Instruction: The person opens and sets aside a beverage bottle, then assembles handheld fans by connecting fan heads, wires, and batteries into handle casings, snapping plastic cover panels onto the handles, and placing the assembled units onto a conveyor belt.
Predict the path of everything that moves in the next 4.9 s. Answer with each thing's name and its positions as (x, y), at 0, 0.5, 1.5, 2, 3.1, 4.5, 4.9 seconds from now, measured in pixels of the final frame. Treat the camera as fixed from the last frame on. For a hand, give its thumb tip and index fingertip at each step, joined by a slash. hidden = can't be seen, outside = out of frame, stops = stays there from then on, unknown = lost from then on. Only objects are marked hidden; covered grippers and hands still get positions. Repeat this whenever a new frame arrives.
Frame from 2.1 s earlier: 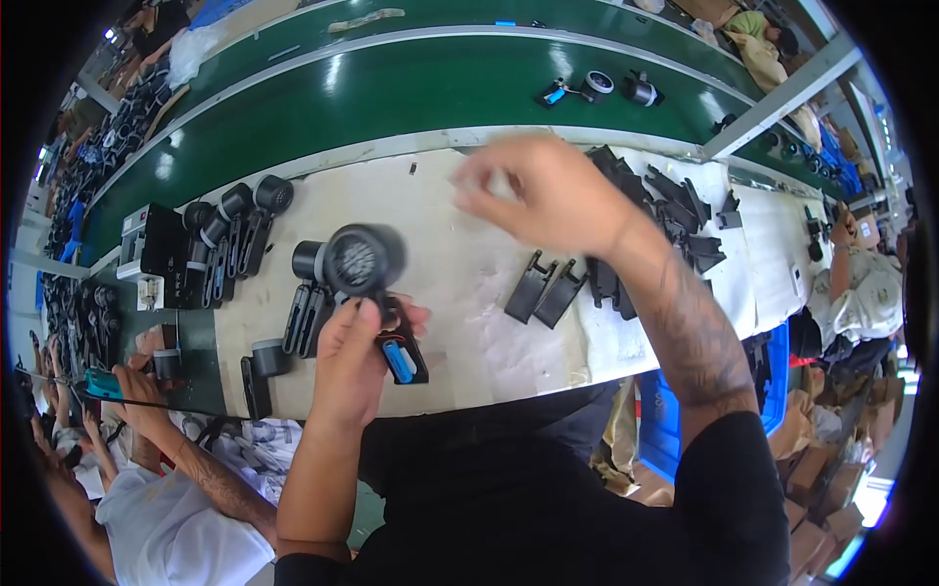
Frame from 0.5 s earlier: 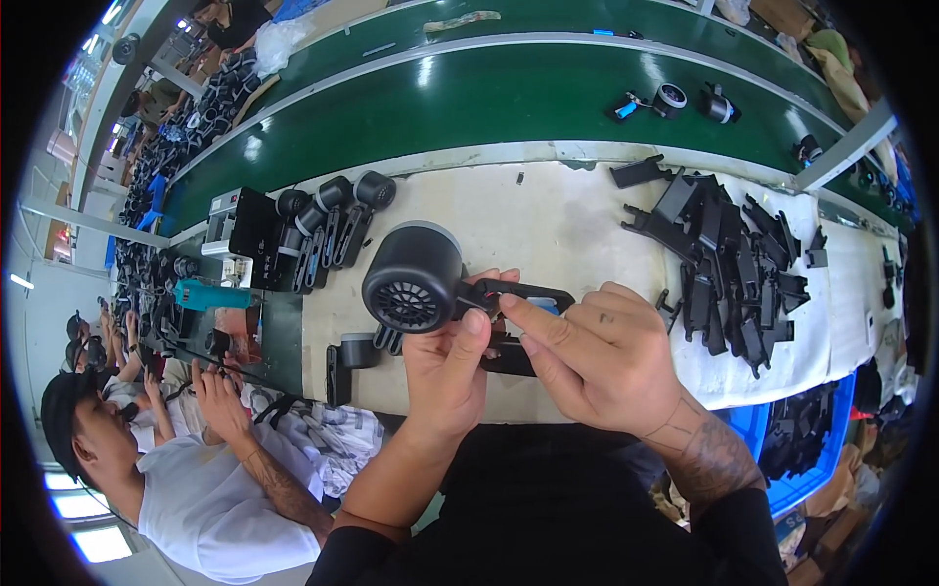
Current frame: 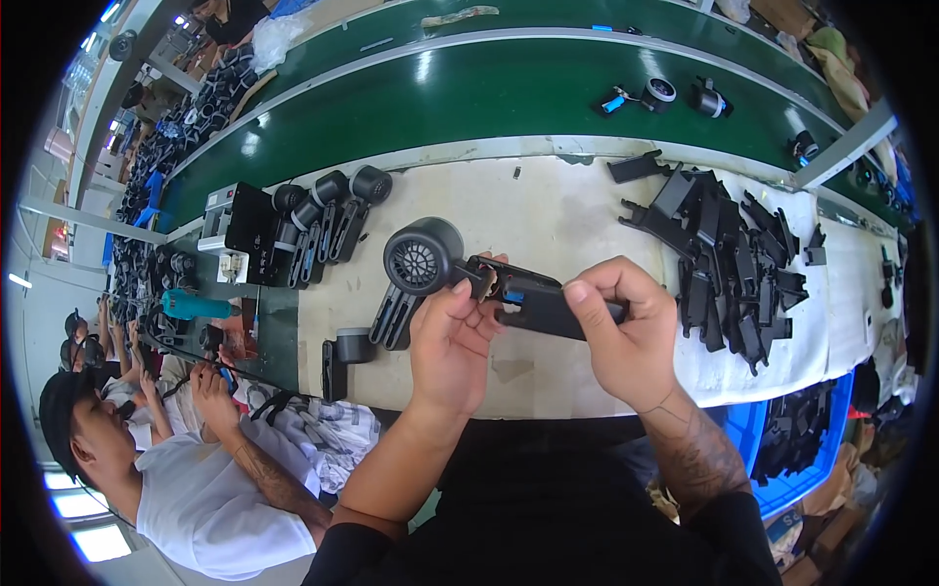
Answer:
black handheld fan with blue battery: (461, 272) (468, 277) (455, 259) (361, 249) stops
black handheld fan with blue battery: (643, 97) (643, 97) (643, 97) (643, 97) (601, 206) (549, 301) (556, 315)
black plastic handle cover: (555, 311) (530, 299) (497, 283) hidden hidden hidden hidden
left hand: (453, 282)/(484, 258) (502, 293)/(496, 256) (492, 287)/(491, 255) (386, 277)/(381, 267) (492, 195)/(538, 207) (549, 317)/(547, 318) (546, 325)/(548, 324)
right hand: (554, 301)/(559, 289) (543, 287)/(560, 278) (522, 311)/(527, 264) (518, 307)/(524, 319) (634, 238)/(597, 142) (586, 286)/(569, 196) (592, 298)/(566, 214)

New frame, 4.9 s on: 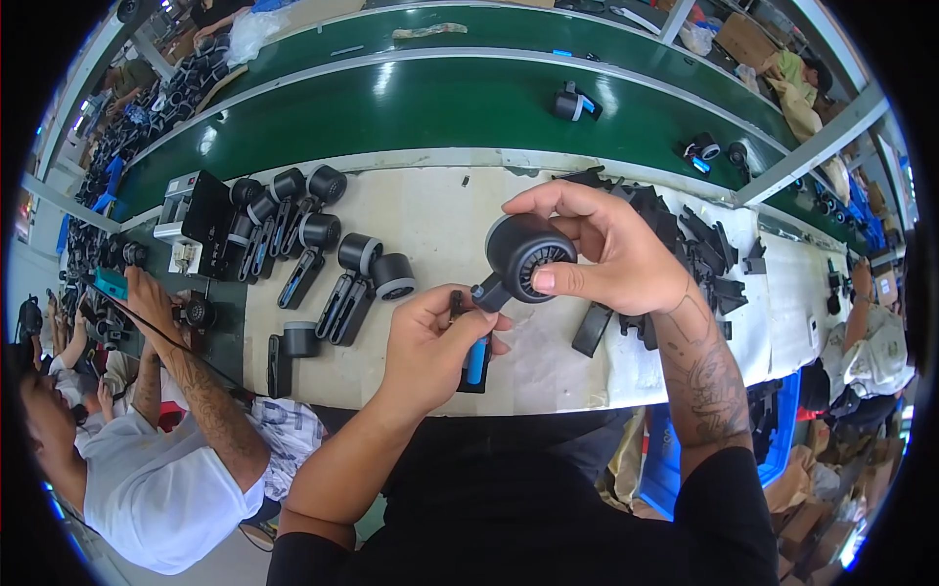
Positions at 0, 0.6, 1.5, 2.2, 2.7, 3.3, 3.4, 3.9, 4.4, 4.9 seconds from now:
black handheld fan with blue battery: (502, 289) (459, 279) (432, 269) (416, 266) (436, 238) (433, 242) (428, 245) (419, 255) stops
black plastic handle cover: (591, 328) (591, 328) (481, 307) (467, 309) (443, 298) (478, 285) (477, 288) stops
left hand: (490, 313)/(492, 313) (452, 293)/(475, 293) (424, 282)/(455, 262) (431, 300)/(447, 266) (408, 260)/(449, 256) (462, 341)/(453, 259) (467, 341)/(452, 258) (472, 347)/(452, 264) (470, 329)/(447, 262) (465, 328)/(435, 255)
right hand: (535, 281)/(513, 207) (512, 254)/(519, 212) (503, 319)/(503, 312) (481, 339)/(497, 331) (443, 341)/(479, 335) (487, 309)/(523, 286) (486, 311)/(527, 288) (479, 318)/(529, 299) (475, 308)/(513, 283) (477, 307)/(515, 284)

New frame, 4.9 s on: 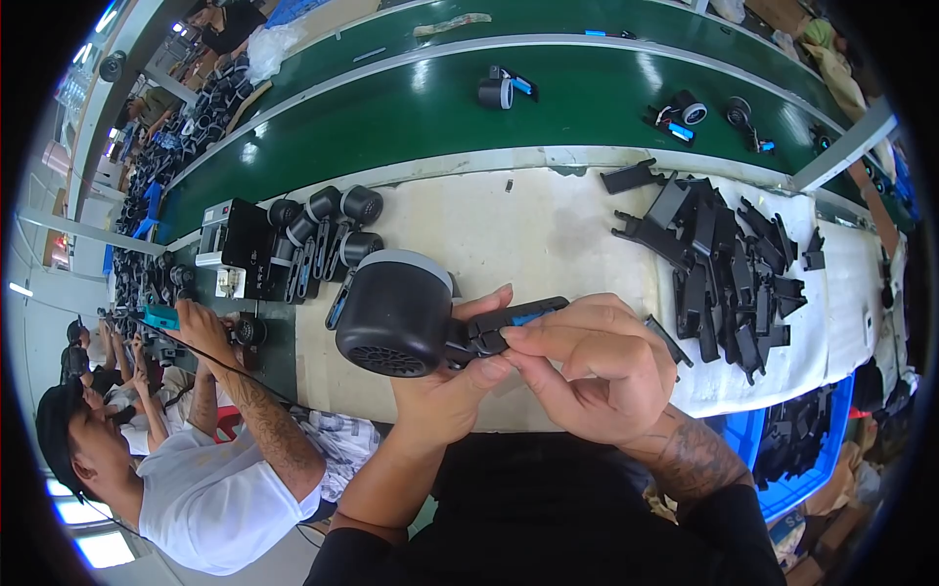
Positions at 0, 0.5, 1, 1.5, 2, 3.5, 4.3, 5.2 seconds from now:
black handheld fan with blue battery: (437, 324) (441, 329) (437, 325) (441, 332) (435, 342) (343, 342) (330, 346) (330, 346)
black handheld fan with blue battery: (503, 89) (503, 89) (503, 89) (503, 89) (503, 89) (528, 82) (524, 324) (495, 323)
left hand: (505, 370)/(471, 294) (507, 365)/(479, 302) (508, 364)/(459, 291) (510, 372)/(463, 297) (503, 376)/(464, 307) (350, 370)/(338, 368) (471, 333)/(498, 317) (489, 349)/(491, 328)
right hand: (515, 353)/(552, 341) (517, 353)/(567, 345) (512, 352)/(543, 334) (515, 358)/(548, 346) (516, 357)/(554, 343) (493, 92)/(508, 52) (561, 347)/(571, 224) (521, 355)/(521, 221)

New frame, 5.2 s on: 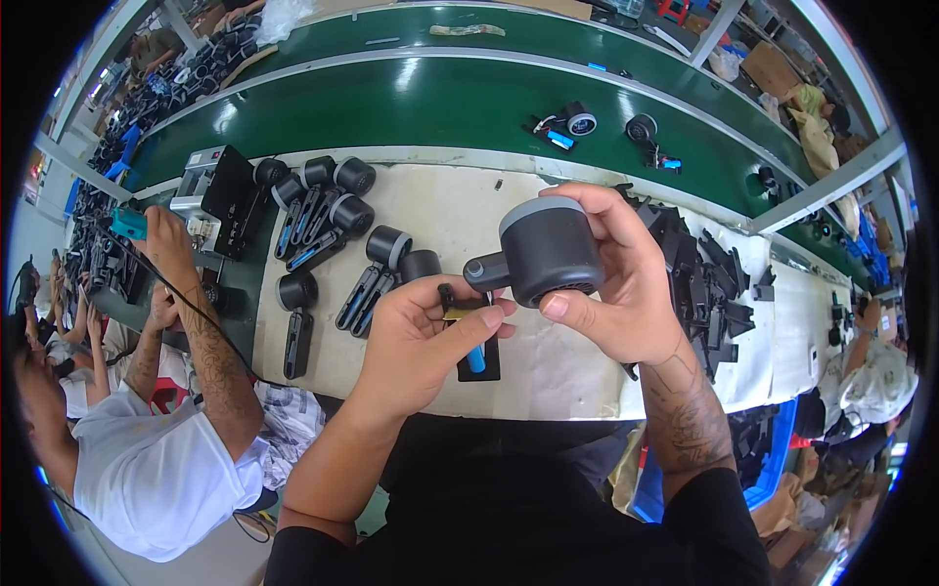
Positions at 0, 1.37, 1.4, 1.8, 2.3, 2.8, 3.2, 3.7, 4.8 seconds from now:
black handheld fan with blue battery: (516, 278) (427, 276) (428, 276) (448, 273) (434, 267) (421, 275) (421, 269) (452, 196) (439, 183)
black handheld fan with blue battery: (568, 126) (568, 126) (568, 126) (568, 126) (568, 126) (568, 126) (568, 126) (489, 111) (543, 314)
black plastic handle cover: hidden (622, 356) (617, 334) (571, 314) (519, 278) (485, 303) (480, 311) hidden hidden
left hand: (493, 313)/(495, 295) (436, 293)/(453, 278) (438, 293)/(452, 275) (450, 286)/(470, 273) (411, 279)/(457, 258) (456, 294)/(450, 258) (443, 298)/(448, 264) (465, 222)/(437, 217) (509, 315)/(525, 312)
right hand: (538, 309)/(551, 195) (592, 311)/(609, 284) (602, 329)/(617, 306) (575, 330)/(576, 297) (544, 299)/(554, 293) (507, 327)/(527, 310) (489, 348)/(506, 335) (515, 130)/(515, 115) (581, 353)/(577, 302)

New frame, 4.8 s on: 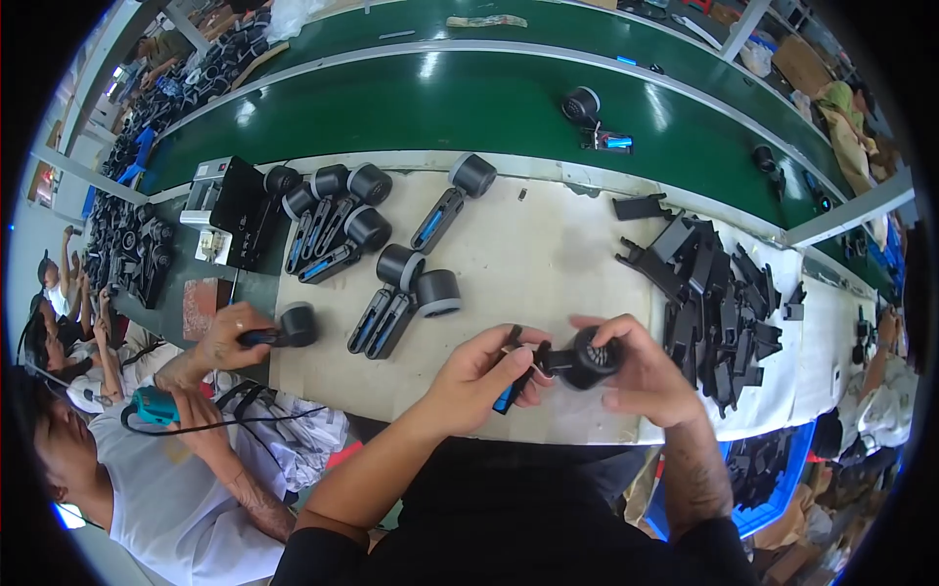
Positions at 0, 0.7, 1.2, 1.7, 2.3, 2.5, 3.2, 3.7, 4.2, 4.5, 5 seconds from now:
black handheld fan with blue battery: (558, 363) (532, 351) (556, 377) (481, 344) (450, 307) (452, 294) (452, 312) (295, 343) (312, 331) stops
black handheld fan with blue battery: (590, 119) (590, 119) (590, 119) (590, 119) (590, 119) (590, 119) (590, 119) (590, 119) (495, 83) (541, 146) (595, 352)
black plastic handle cover: (640, 207) (640, 207) (640, 207) (640, 207) (620, 181) (564, 289) (505, 339) hidden hidden hidden hidden
left hand: (525, 346)/(543, 339) (520, 375)/(526, 357) (547, 393)/(552, 371) (477, 359)/(489, 343) (451, 317)/(465, 308) (436, 305)/(466, 300) (476, 336)/(473, 308) (316, 363)/(297, 357) (317, 357)/(300, 342) (476, 355)/(439, 287) (485, 322)/(536, 290)
right hand: (599, 386)/(598, 333) (563, 354)/(582, 271) (577, 362)/(561, 304) (660, 189)/(653, 171) (615, 203)/(607, 167) (585, 316)/(593, 295) (529, 361)/(535, 341) (502, 121)/(510, 112) (509, 83)/(540, 58) (554, 139)/(582, 89) (585, 267)/(600, 220)

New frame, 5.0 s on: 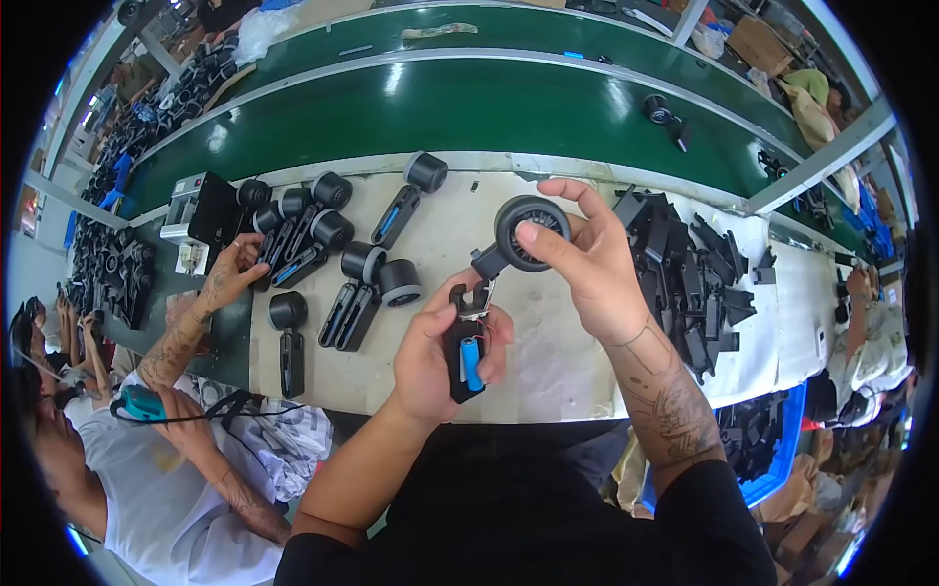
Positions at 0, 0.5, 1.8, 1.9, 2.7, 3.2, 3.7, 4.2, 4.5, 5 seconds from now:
black handheld fan with blue battery: (502, 271) (486, 296) (507, 313) (496, 306) (395, 274) (394, 267) (379, 271) (398, 282) (381, 260) (385, 268)
black plastic handle cover: hidden hidden hidden hidden (627, 197) (571, 315) (550, 298) (531, 282) (521, 274) (459, 293)
left hand: (436, 294)/(486, 265) (459, 315)/(492, 303) (505, 336)/(514, 330) (492, 322)/(508, 323) (387, 289)/(416, 270) (411, 290)/(423, 259) (410, 301)/(413, 257) (434, 303)/(425, 273) (386, 276)/(409, 252) (402, 291)/(413, 250)
right hand: (521, 231)/(538, 192) (509, 264)/(520, 183) (492, 310)/(472, 257) (486, 292)/(470, 246) (617, 206)/(620, 188) (584, 259)/(568, 228) (483, 336)/(448, 280) (490, 306)/(456, 280) (559, 265)/(564, 236) (493, 295)/(508, 275)

